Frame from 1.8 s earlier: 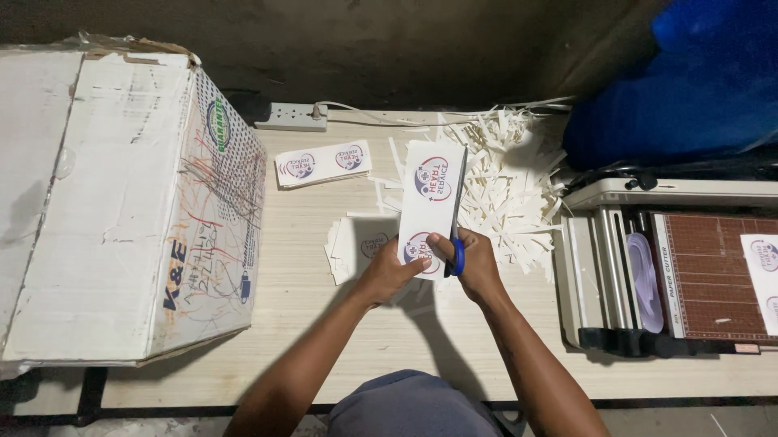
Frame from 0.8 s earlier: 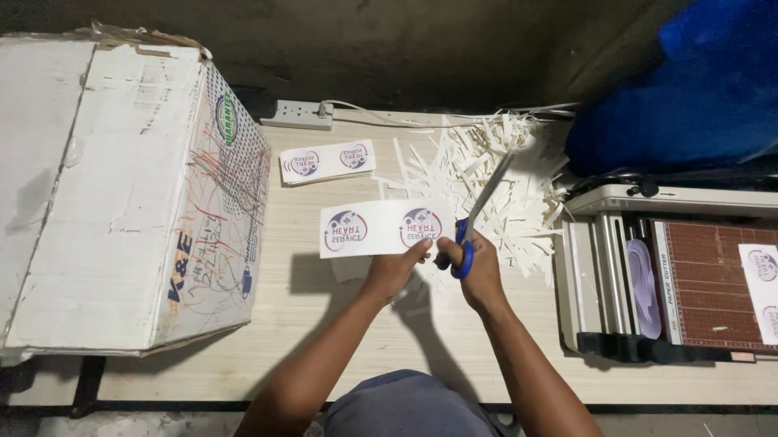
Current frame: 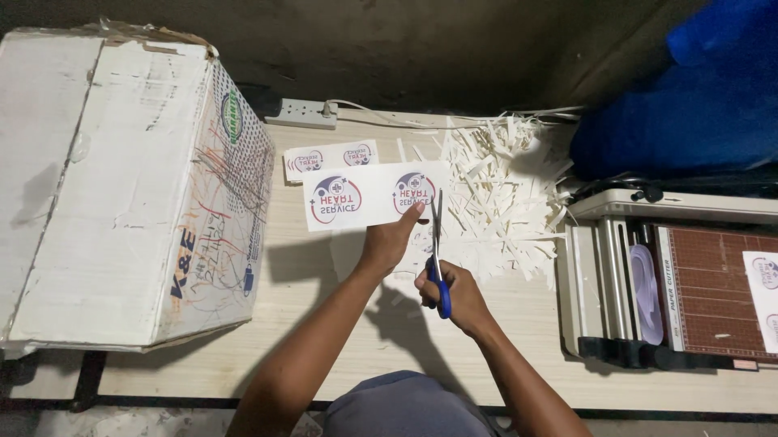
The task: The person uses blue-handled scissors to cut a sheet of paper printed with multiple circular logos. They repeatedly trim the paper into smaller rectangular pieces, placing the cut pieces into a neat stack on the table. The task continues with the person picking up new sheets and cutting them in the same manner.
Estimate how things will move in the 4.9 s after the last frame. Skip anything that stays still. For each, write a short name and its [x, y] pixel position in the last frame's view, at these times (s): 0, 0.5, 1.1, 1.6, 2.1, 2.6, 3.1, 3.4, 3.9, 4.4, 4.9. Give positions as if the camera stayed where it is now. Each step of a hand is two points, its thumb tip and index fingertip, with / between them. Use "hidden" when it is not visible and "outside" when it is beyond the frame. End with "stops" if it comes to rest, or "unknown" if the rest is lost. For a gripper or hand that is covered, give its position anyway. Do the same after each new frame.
blue-handled scissors: [436, 263] [437, 261] [448, 248] [479, 233] [441, 266] [433, 268] [433, 266] [439, 253] [441, 252] [448, 242] [449, 243]
paper sheet with two round logos: [374, 195] [376, 196] [392, 201] [426, 198] [405, 163] [409, 161] [407, 159] [421, 171] [422, 172] [426, 186] [427, 187]
left hand: [420, 207]/[417, 203] [422, 206]/[419, 202] [434, 222]/[429, 216] [428, 245]/[426, 240] [415, 208]/[408, 197] [417, 207]/[411, 194] [418, 205]/[413, 191] [424, 217]/[420, 203] [427, 218]/[421, 205] [431, 232]/[426, 220] [432, 235]/[427, 223]
right hand: [416, 280]/[421, 285] [417, 276]/[425, 287] [425, 266]/[433, 277] [451, 248]/[457, 247] [422, 283]/[424, 282] [414, 286]/[418, 292] [412, 283]/[422, 294] [418, 270]/[424, 277] [419, 268]/[425, 277] [425, 258]/[429, 267] [424, 257]/[431, 270]

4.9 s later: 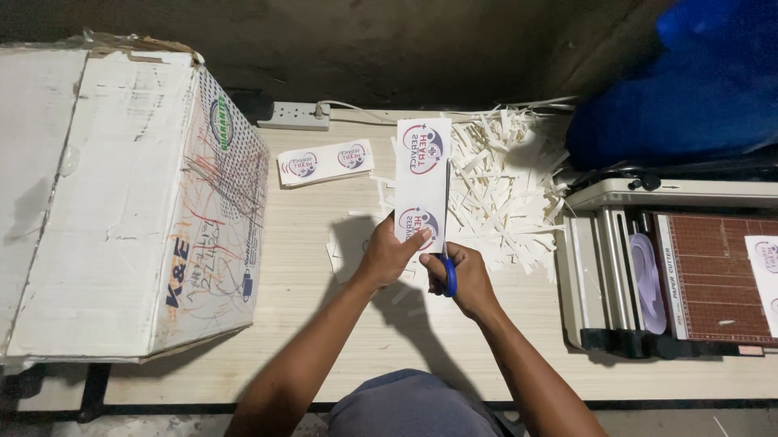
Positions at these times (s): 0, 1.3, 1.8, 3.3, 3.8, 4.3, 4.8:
blue-handled scissors: [446, 240] [472, 225] [504, 219] [467, 253] stops
paper sheet with two round logos: [421, 185] [435, 216] [427, 232] [323, 159] stops
paper sheet with two round logos: hidden [385, 241] [385, 241] [385, 241] [391, 242] [398, 242] [402, 239]
left hand: [428, 233]/[424, 221] [436, 261]/[433, 244] [387, 242]/[387, 229] [348, 229]/[343, 217] [371, 254]/[347, 236] [374, 253]/[351, 241] [375, 241]/[370, 237]
right hand: [421, 255]/[429, 268] [450, 235]/[454, 244] [475, 234]/[479, 237] [458, 276]/[480, 275] stops

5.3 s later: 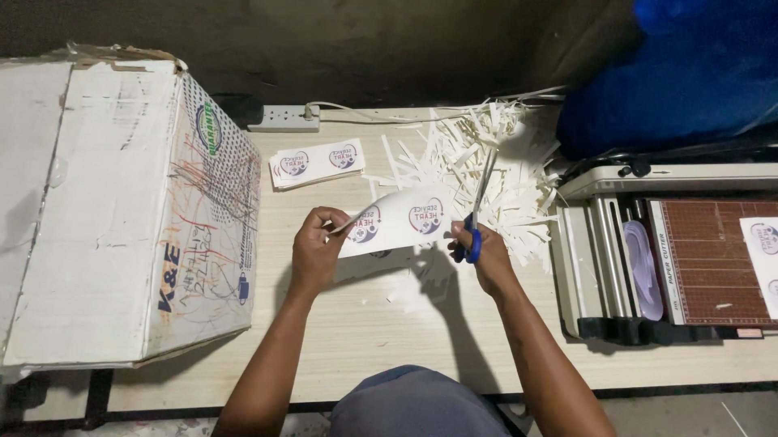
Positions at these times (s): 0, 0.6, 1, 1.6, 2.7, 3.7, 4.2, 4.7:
blue-handled scissors: [474, 218] [466, 217] [432, 245] [419, 257] [434, 239] [446, 238] [419, 261] [421, 259]
paper sheet with two round logos: [394, 220] [372, 217] [345, 203] [335, 194] [358, 199] [382, 165] [373, 158] [376, 158]
left hand: [350, 226]/[342, 221] [385, 254]/[390, 233] [393, 213]/[392, 205] [395, 199]/[393, 195] [415, 214]/[410, 204] [399, 211]/[394, 199] [392, 197]/[385, 183] [393, 198]/[387, 183]
right hand: [455, 226]/[451, 230] [441, 232]/[445, 234] [408, 265]/[413, 261] [401, 278]/[405, 283] [412, 259]/[419, 268] [425, 257]/[427, 256] [401, 282]/[408, 287] [403, 280]/[408, 285]

